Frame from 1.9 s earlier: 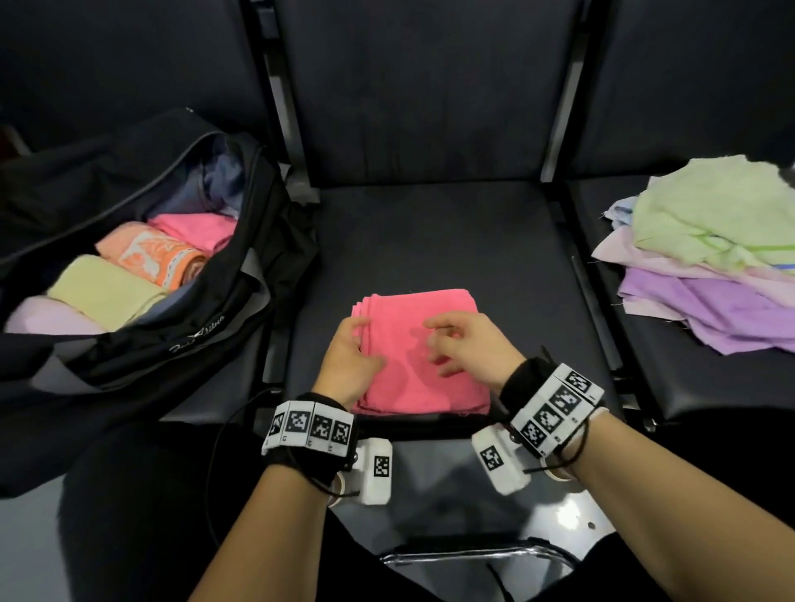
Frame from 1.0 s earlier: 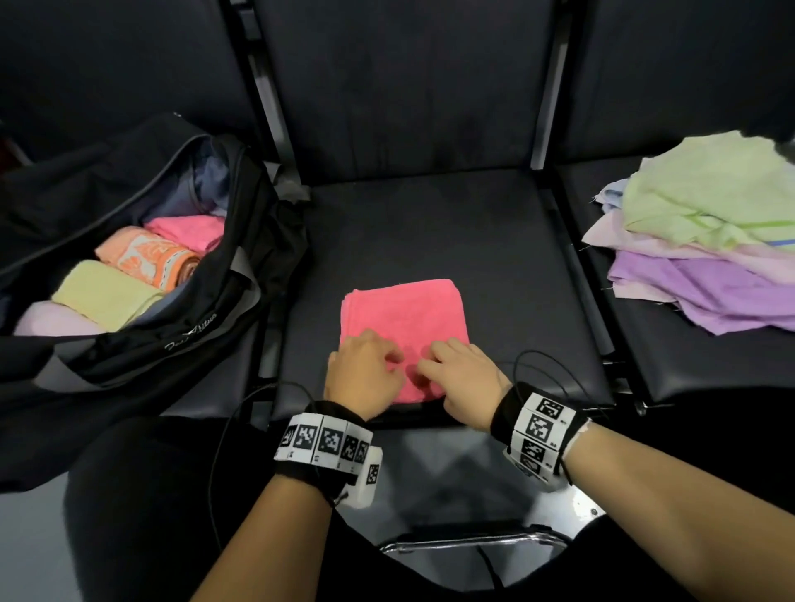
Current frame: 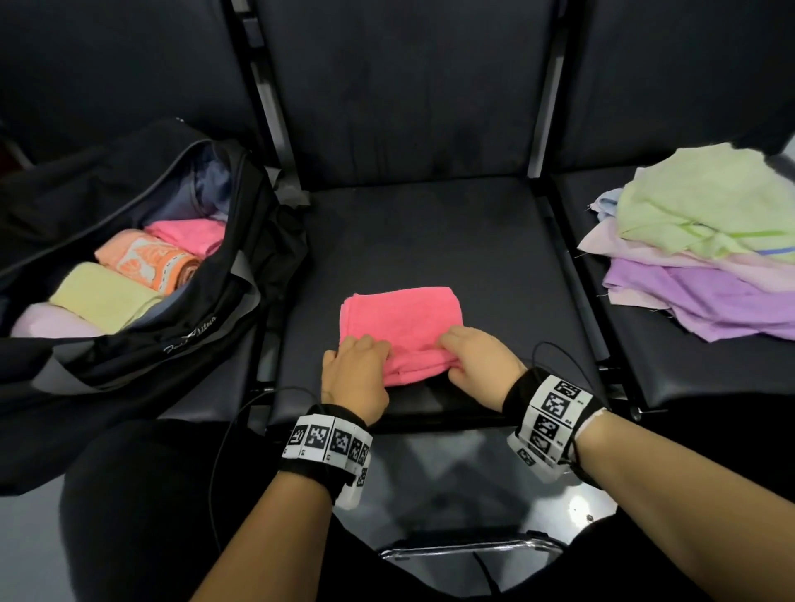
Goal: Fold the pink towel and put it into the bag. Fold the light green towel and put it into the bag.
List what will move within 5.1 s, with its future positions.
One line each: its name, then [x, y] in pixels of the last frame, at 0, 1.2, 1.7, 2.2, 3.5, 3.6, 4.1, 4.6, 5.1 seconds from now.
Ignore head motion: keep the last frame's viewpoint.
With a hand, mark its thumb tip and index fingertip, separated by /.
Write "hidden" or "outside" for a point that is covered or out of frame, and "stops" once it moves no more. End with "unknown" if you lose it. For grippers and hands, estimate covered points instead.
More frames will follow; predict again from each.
bright pink towel: [400, 333] [417, 346] [389, 333] [304, 297] [195, 231] [189, 217] [187, 200] [211, 204] [202, 205]
black duffel bag: [139, 295] [139, 295] [139, 295] [139, 295] [93, 316] [84, 303] [59, 263] [95, 265] [85, 290]
left hand: [372, 382]/[390, 359] [366, 327]/[364, 326] [406, 348]/[385, 284] [311, 311]/[303, 278] [178, 223]/[180, 227] [174, 214]/[178, 215] [173, 204]/[183, 196] [206, 211]/[207, 194] [199, 188]/[192, 180]
right hand: [454, 367]/[442, 354] [451, 329]/[460, 318] [414, 309]/[398, 294] [290, 253]/[271, 206] [225, 145]/[220, 146] [214, 124]/[206, 122] [180, 76]/[162, 65] [202, 106]/[186, 95] [223, 136]/[213, 123]

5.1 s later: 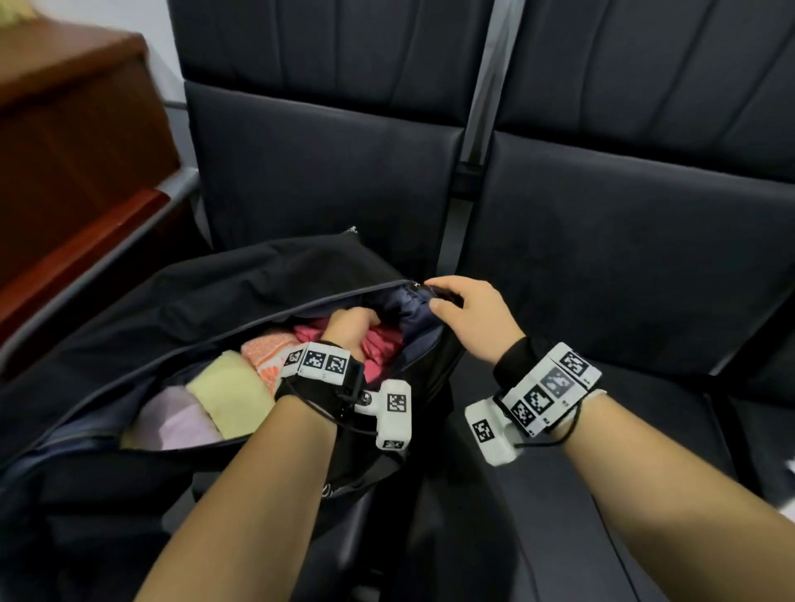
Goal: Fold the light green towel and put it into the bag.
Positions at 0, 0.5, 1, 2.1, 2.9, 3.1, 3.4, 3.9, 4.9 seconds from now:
bright pink towel: [370, 343] [360, 369] stops
light green striped towel: outside outside outside outside [731, 592] outside outside outside outside
black duffel bag: [230, 403] [243, 420] stops
left hand: [374, 327]/[374, 322] [613, 392]/[623, 367] outside outside [697, 485]/[733, 508] outside/[668, 583] outside outside outside
right hand: [433, 303]/[424, 284] [713, 446]/[701, 403] outside outside outside outside outside outside outside

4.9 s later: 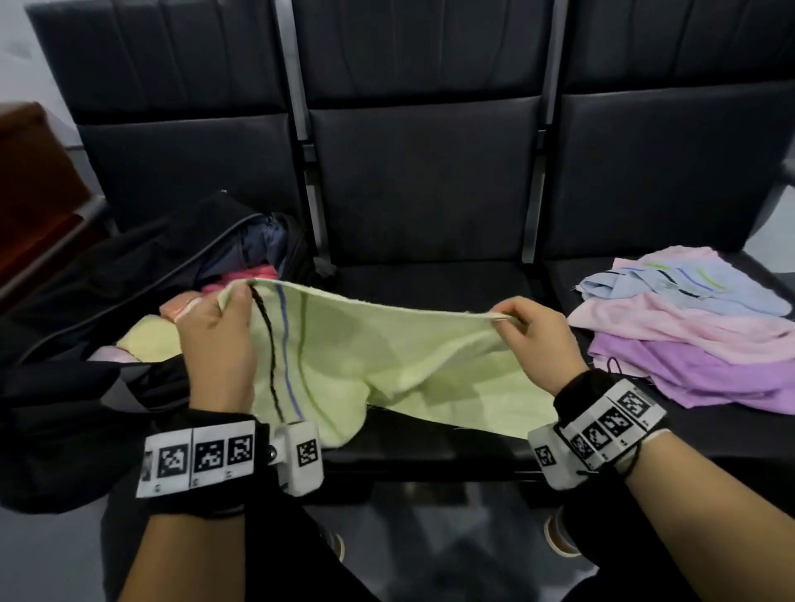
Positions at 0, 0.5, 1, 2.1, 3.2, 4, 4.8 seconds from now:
light green striped towel: [379, 360] [437, 386] [447, 378] [444, 374] [434, 385] [391, 346] [411, 299]
left hand: [239, 285]/[253, 310] [415, 351]/[430, 332] [402, 326]/[393, 339] [413, 301]/[431, 293] [436, 327]/[447, 316] [295, 270]/[300, 250] [216, 210]/[222, 188]
right hand: [494, 322]/[490, 323] [438, 338]/[439, 353] [505, 353]/[490, 348] [499, 335]/[472, 318] [431, 334]/[433, 330] [507, 360]/[517, 358] [598, 193]/[609, 187]

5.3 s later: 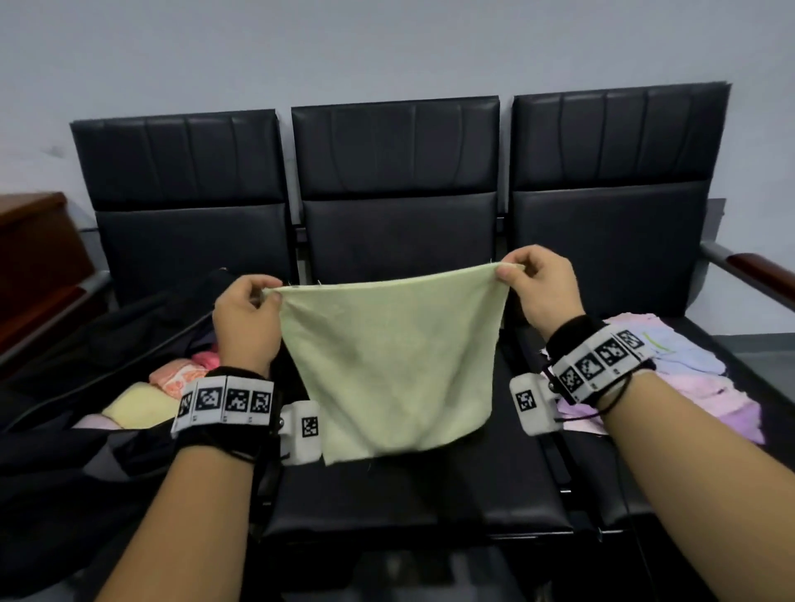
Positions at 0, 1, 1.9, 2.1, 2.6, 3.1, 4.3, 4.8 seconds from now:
light green striped towel: [391, 362] [420, 463] [416, 453] [416, 454] [435, 454] [387, 456] [389, 446] [390, 445]
left hand: [274, 295]/[283, 287] [306, 447]/[320, 442] [325, 461]/[334, 452] [331, 463]/[338, 458] [346, 457]/[352, 446] [356, 446]/[358, 441] [393, 498]/[391, 472] [370, 475]/[378, 462]
right hand: [500, 268]/[501, 270] [508, 418]/[512, 410] [495, 442]/[504, 440] [492, 447]/[493, 451] [509, 437]/[496, 428] [382, 443]/[381, 418] [425, 475]/[404, 470] [426, 473]/[414, 466]

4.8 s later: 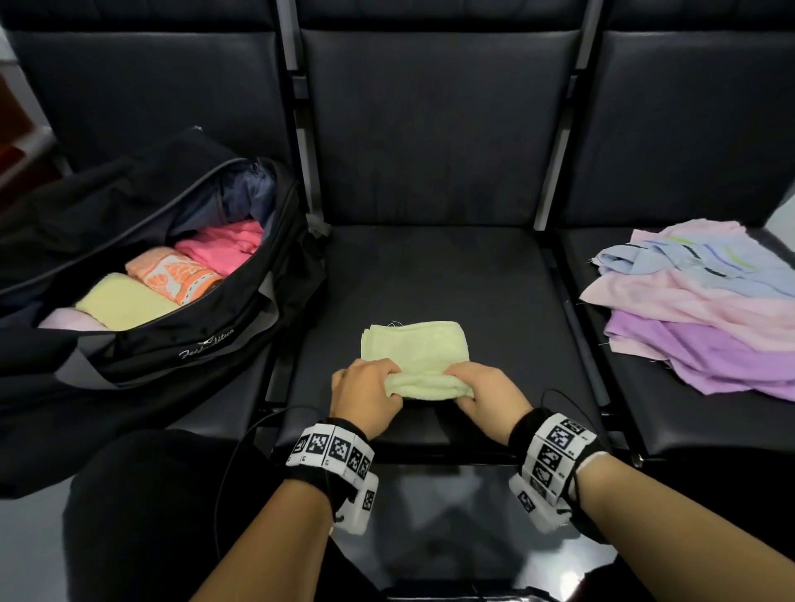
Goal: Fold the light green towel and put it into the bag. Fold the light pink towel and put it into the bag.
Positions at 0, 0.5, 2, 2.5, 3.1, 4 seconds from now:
light green striped towel: [416, 361] [433, 374] [333, 312] [215, 263] [208, 237] [206, 253]
left hand: [393, 392]/[402, 379] [397, 378]/[394, 371] [333, 303]/[321, 279] [201, 255]/[206, 253] [192, 231]/[195, 240] [378, 227]/[387, 210]
right hand: [456, 394]/[443, 385] [465, 357]/[472, 354] [352, 319]/[352, 285] [231, 260]/[232, 229] [219, 218]/[214, 203] [442, 237]/[433, 216]

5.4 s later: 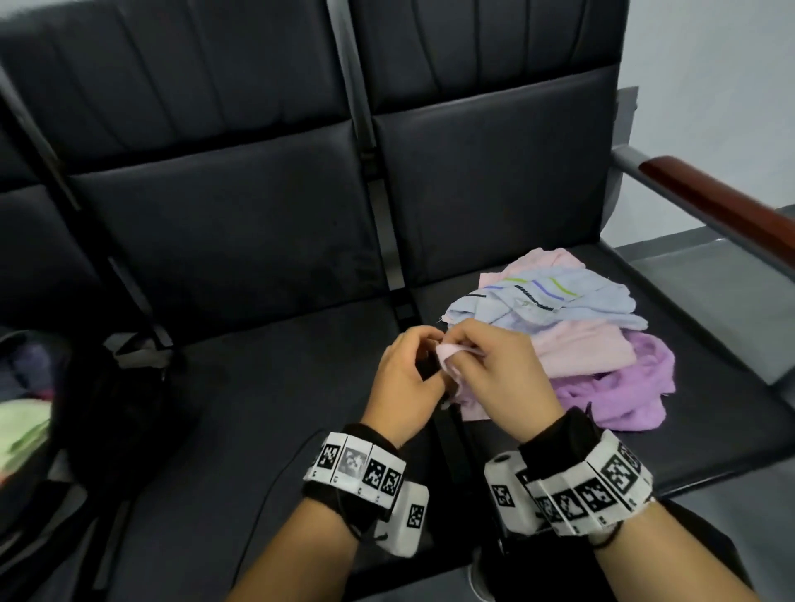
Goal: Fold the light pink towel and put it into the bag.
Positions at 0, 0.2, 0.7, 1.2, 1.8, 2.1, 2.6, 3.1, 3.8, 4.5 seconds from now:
light pink towel: [553, 351] [512, 376] [296, 494] [227, 532] [240, 505] [167, 550] [197, 539] [216, 566] [237, 487] [136, 520]
left hand: [453, 373]/[449, 339] [421, 416]/[416, 376] [158, 475]/[175, 471] [110, 547]/[99, 531] outside/[10, 522] outside outside/[18, 520] [187, 516]/[214, 494] [89, 476]/[93, 486] outside
right hand: [455, 358]/[446, 356] [409, 388]/[393, 386] [203, 468]/[190, 474] [170, 499]/[166, 507] [364, 440]/[354, 436] [289, 415]/[243, 398] [279, 449]/[262, 468] [194, 507]/[187, 520] [371, 404]/[358, 403] [329, 460]/[325, 462]

